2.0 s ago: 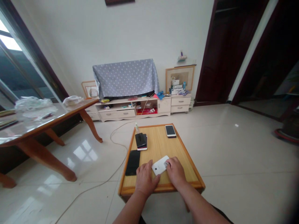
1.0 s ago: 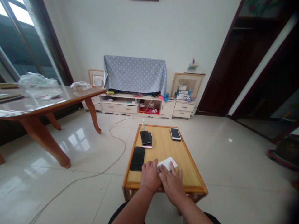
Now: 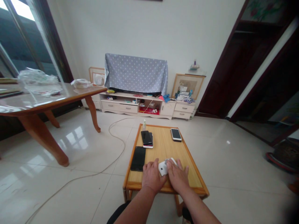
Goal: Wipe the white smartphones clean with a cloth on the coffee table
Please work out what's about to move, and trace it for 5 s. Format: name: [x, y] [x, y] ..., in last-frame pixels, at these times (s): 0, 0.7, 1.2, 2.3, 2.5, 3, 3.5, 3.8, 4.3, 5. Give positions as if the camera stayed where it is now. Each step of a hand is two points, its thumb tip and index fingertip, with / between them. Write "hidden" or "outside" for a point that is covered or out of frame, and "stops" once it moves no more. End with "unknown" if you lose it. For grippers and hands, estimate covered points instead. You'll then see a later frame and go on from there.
small gray wiping cloth: [167, 162] [167, 164] [175, 164] [170, 169] [169, 170] [168, 167] [169, 163] [166, 163] [163, 163] [171, 159]
right hand: [169, 165]/[167, 161] [169, 169]/[167, 163] [176, 171]/[176, 164] [173, 176]/[170, 169] [172, 176]/[169, 169] [171, 172]/[168, 167] [170, 167]/[168, 163] [167, 166]/[164, 163] [165, 165]/[162, 161] [173, 165]/[170, 159]

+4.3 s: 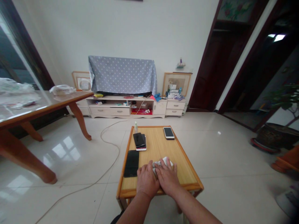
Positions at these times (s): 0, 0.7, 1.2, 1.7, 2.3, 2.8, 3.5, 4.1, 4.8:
small gray wiping cloth: [156, 166] [164, 160] [156, 168] [162, 169] [163, 166] [168, 160] [169, 157] [171, 162] [159, 168]
left hand: [156, 173]/[152, 162] [158, 177]/[153, 162] [156, 175]/[153, 163] [159, 177]/[154, 163] [158, 178]/[154, 164] [160, 176]/[155, 164] [159, 177]/[154, 167] [156, 174]/[155, 165] [157, 174]/[157, 173]
right hand: [158, 167]/[156, 163] [165, 166]/[163, 160] [159, 172]/[155, 166] [165, 176]/[162, 169] [165, 173]/[162, 166] [169, 165]/[168, 159] [169, 154]/[168, 159] [172, 156]/[172, 162] [161, 166]/[160, 167]

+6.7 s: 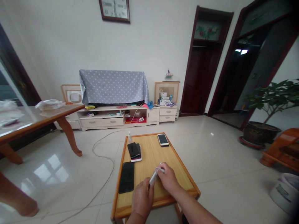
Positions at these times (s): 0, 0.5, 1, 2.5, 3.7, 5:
white smartphone: [156, 175] [159, 177] stops
small gray wiping cloth: [159, 170] [167, 175] [168, 176] [160, 180] [156, 182] [162, 170]
left hand: [152, 184]/[152, 184] [155, 187]/[157, 184] [157, 186]/[152, 177] [157, 188]/[151, 175] stops
right hand: [157, 170]/[158, 171] [166, 168]/[166, 170] [168, 169]/[166, 171] [162, 189]/[157, 183] [158, 186]/[156, 185] [161, 175]/[160, 170]

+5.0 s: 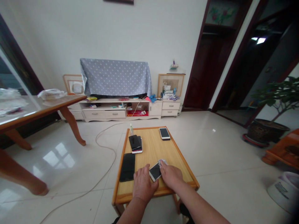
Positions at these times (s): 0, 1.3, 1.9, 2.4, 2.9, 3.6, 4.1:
small gray wiping cloth: [162, 162] [156, 173] [156, 174] [154, 174] [151, 173] [152, 169] [160, 160]
left hand: [155, 179]/[150, 166] [155, 179]/[151, 168] [155, 181]/[151, 169] [154, 182]/[151, 171] [153, 183]/[151, 173] [154, 185]/[149, 170] [154, 187]/[148, 168]
right hand: [161, 167]/[160, 162] [160, 173]/[159, 174] [161, 173]/[160, 174] [160, 174]/[158, 176] [156, 173]/[154, 175] [155, 168]/[154, 171] [162, 158]/[162, 163]

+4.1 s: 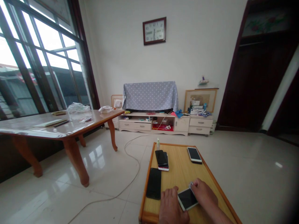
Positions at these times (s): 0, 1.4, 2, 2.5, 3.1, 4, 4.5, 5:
small gray wiping cloth: [191, 185] [193, 200] [197, 188] [185, 195] [196, 189] [203, 187] [185, 193] [184, 192]
left hand: [186, 215]/[178, 191] [188, 212]/[181, 192] [188, 209]/[183, 191] [187, 208]/[183, 192] [188, 202]/[178, 187] [184, 203]/[182, 192] [182, 203]/[181, 199] [180, 204]/[180, 201]
right hand: [194, 184]/[194, 189] [196, 199]/[196, 203] [201, 189]/[202, 193] [190, 195]/[189, 197] [201, 191]/[200, 193] [205, 183]/[204, 187] [189, 196]/[187, 196] [188, 192]/[189, 196]

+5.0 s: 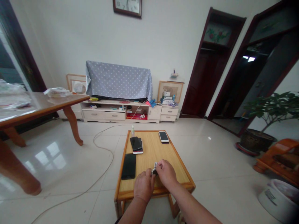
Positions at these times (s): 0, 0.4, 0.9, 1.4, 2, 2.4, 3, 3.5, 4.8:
small gray wiping cloth: [156, 166] [164, 159] [161, 159] [165, 161] [165, 164] [162, 161] [161, 161] [167, 164] [156, 172]
left hand: [152, 176]/[152, 174] [153, 175]/[152, 174] [153, 174]/[152, 173] [154, 173]/[153, 172] [153, 173]/[153, 171] [152, 170]/[151, 168] [153, 170]/[150, 169] [155, 172]/[151, 167] [153, 178]/[150, 164]
right hand: [158, 165]/[159, 168] [166, 157]/[166, 161] [162, 159]/[161, 162] [166, 157]/[166, 160] [167, 162]/[167, 165] [164, 162]/[164, 164] [164, 162]/[163, 162] [170, 166]/[170, 168] [156, 178]/[152, 174]

